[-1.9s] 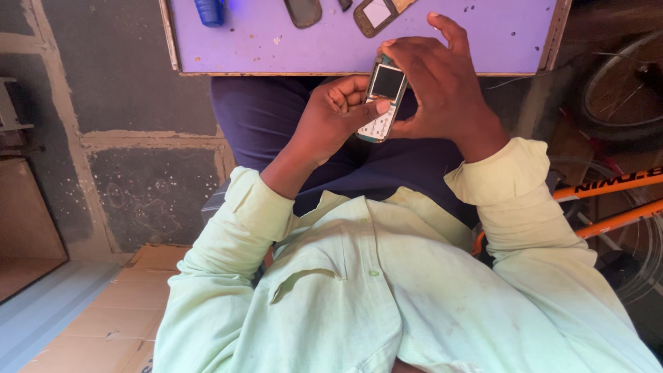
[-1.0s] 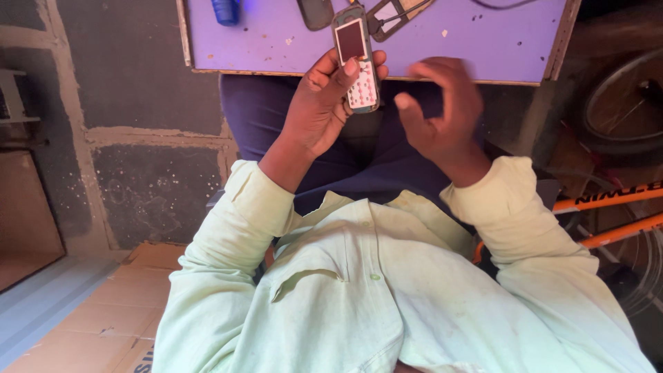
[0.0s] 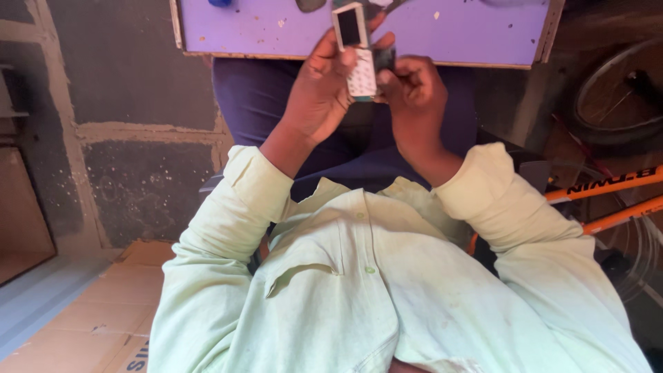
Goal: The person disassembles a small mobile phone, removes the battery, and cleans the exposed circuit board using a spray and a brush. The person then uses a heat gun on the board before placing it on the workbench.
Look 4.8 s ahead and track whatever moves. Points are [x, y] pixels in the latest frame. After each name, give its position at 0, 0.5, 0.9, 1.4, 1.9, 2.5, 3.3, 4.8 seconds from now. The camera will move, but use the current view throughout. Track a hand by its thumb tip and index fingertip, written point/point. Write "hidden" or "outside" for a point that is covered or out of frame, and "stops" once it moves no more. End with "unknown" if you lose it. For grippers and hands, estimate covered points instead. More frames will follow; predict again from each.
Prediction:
small keypad mobile phone: [354, 51] [343, 62] [336, 95] [333, 98] [333, 97] [341, 102] [353, 98] [359, 77]
black phone battery: [384, 62] [413, 207] outside outside outside [395, 135] [373, 119] hidden
black charging cable: [433, 19] [401, 32] [373, 44] [365, 42] [364, 41] [383, 44] [386, 39] [467, 13]
left hand: [346, 55]/[361, 23] [323, 64]/[352, 26] [314, 86]/[371, 63] [316, 87]/[369, 67] [315, 89]/[367, 67] [330, 97]/[369, 67] [341, 101]/[379, 61] [349, 83]/[365, 63]
right hand: [384, 80]/[391, 68] [410, 166]/[448, 180] [492, 372]/[517, 372] outside [514, 366]/[512, 356] [389, 149]/[416, 141] [368, 149]/[384, 123] [393, 101]/[379, 107]

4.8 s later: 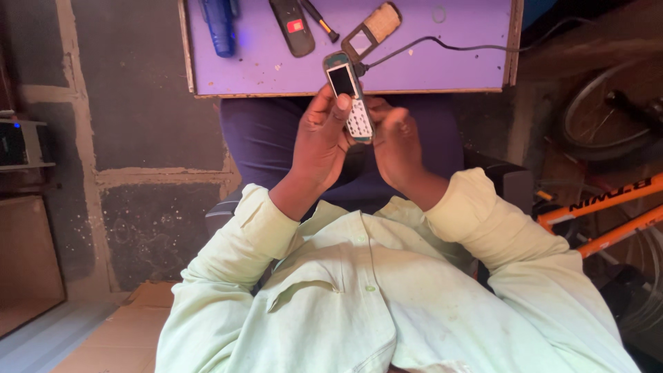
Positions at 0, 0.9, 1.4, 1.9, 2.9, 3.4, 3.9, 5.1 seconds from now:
small keypad mobile phone: [348, 97] [362, 92] [368, 98] [376, 92] [373, 99] [437, 59] [434, 58] [429, 63]
black charging cable: [435, 40] [442, 60] [446, 68] [453, 59] [458, 63] [499, 44] [499, 41] [495, 45]
left hand: [340, 102]/[354, 86] [349, 111]/[345, 96] [358, 121]/[357, 107] [359, 121]/[361, 119] [363, 123]/[360, 129] [350, 119]/[358, 122] [350, 119]/[337, 141] [348, 116]/[340, 128]
right hand: [380, 117]/[369, 123] [367, 112]/[359, 106] [372, 112]/[370, 112] [379, 108]/[379, 108] [379, 116]/[380, 118] [436, 77]/[439, 80] [432, 76]/[435, 77] [428, 82]/[430, 83]

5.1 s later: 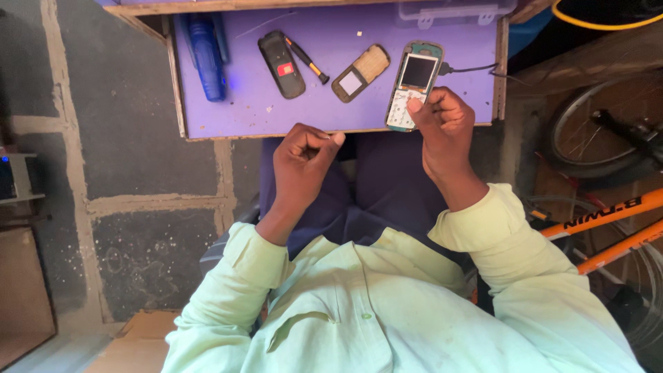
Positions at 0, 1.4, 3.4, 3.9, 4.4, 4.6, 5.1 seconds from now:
small keypad mobile phone: [413, 86] [422, 69] hidden outside stops
green phone circuit board: hidden hidden hidden hidden [406, 2] [397, 35] [339, 90]
black charging cable: [474, 69] [478, 62] outside outside hidden hidden hidden
left hand: [338, 138]/[330, 150] [323, 126]/[331, 131] [281, 81]/[274, 88] [275, 75]/[265, 84] [272, 74]/[263, 78] [271, 70]/[263, 68] [318, 121]/[333, 72]
right hand: [413, 104]/[416, 105] [421, 85]/[419, 90] unknown

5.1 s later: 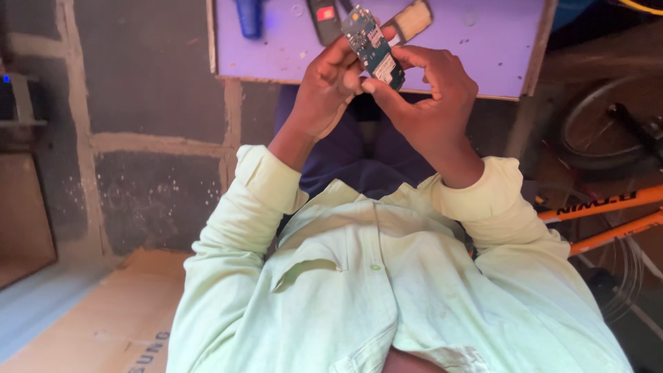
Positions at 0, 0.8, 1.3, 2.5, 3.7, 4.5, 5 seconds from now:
green phone circuit board: [373, 49] [354, 50] [359, 53] [302, 35] [283, 43] [299, 62] [317, 68]
left hand: [347, 81]/[367, 30] [355, 58]/[353, 37] [360, 61]/[355, 32] [284, 37]/[302, 14] [258, 46]/[285, 17] [286, 60]/[303, 39] [294, 64]/[323, 37]
right hand: [368, 83]/[396, 51] [372, 80]/[370, 64] [376, 82]/[372, 63] [423, 29]/[428, 21] outside unknown

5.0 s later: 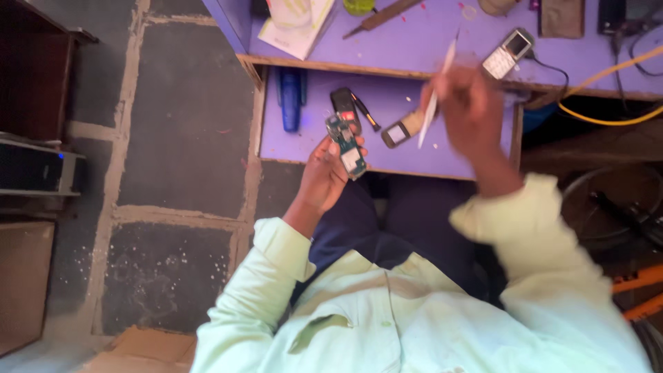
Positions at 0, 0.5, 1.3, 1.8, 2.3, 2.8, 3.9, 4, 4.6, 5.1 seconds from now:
green phone circuit board: [346, 146] [382, 186] [398, 228] [399, 224] [397, 215] [392, 213] [393, 210] [394, 210] [396, 213] [395, 207]
silver craft knife: [437, 93] [498, 243] [501, 243] [495, 231] [466, 203] [493, 234] [483, 216] [484, 221] [468, 205] [459, 200]
left hand: [330, 143]/[350, 126] [356, 200]/[391, 161] [383, 251]/[406, 209] [381, 244]/[408, 205] [378, 232]/[408, 198] [374, 230]/[406, 197] [372, 227]/[407, 195] [373, 227]/[407, 194] [379, 231]/[409, 199] [373, 221]/[406, 191]
right hand: [438, 71]/[450, 71] [502, 248]/[486, 211] [469, 247]/[474, 225] [470, 238]/[472, 219] [459, 216]/[448, 209] [466, 237]/[468, 221] [461, 222]/[457, 212] [461, 226]/[460, 213] [453, 216]/[449, 207] [452, 208]/[442, 204]

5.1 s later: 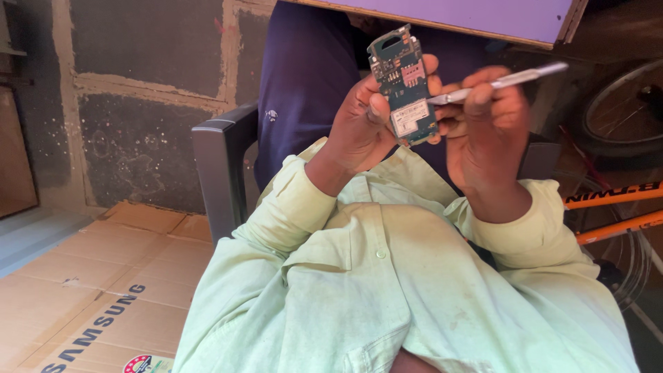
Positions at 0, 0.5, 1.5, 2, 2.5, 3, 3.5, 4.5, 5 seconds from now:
green phone circuit board: [404, 87] [396, 78] [397, 75] [400, 77] [400, 68] [400, 61] [406, 64] [412, 71] [412, 75]
silver craft knife: [497, 84] [529, 122] [500, 94] [496, 99] [498, 92] [518, 110] [511, 123] [507, 117] [502, 132]
left hand: [371, 102]/[423, 67] [362, 96]/[416, 55] [367, 89]/[414, 51] [366, 92]/[419, 54] [371, 76]/[415, 40] [370, 45]/[429, 27] [376, 56]/[436, 35] [381, 58]/[444, 42] [379, 60]/[442, 48]
right hand: [485, 94]/[470, 91] [486, 118]/[495, 100] [480, 101]/[470, 95] [484, 107]/[472, 99] [480, 100]/[472, 88] [483, 113]/[483, 97] [468, 119]/[478, 102] [473, 119]/[474, 102] [467, 128]/[473, 110]

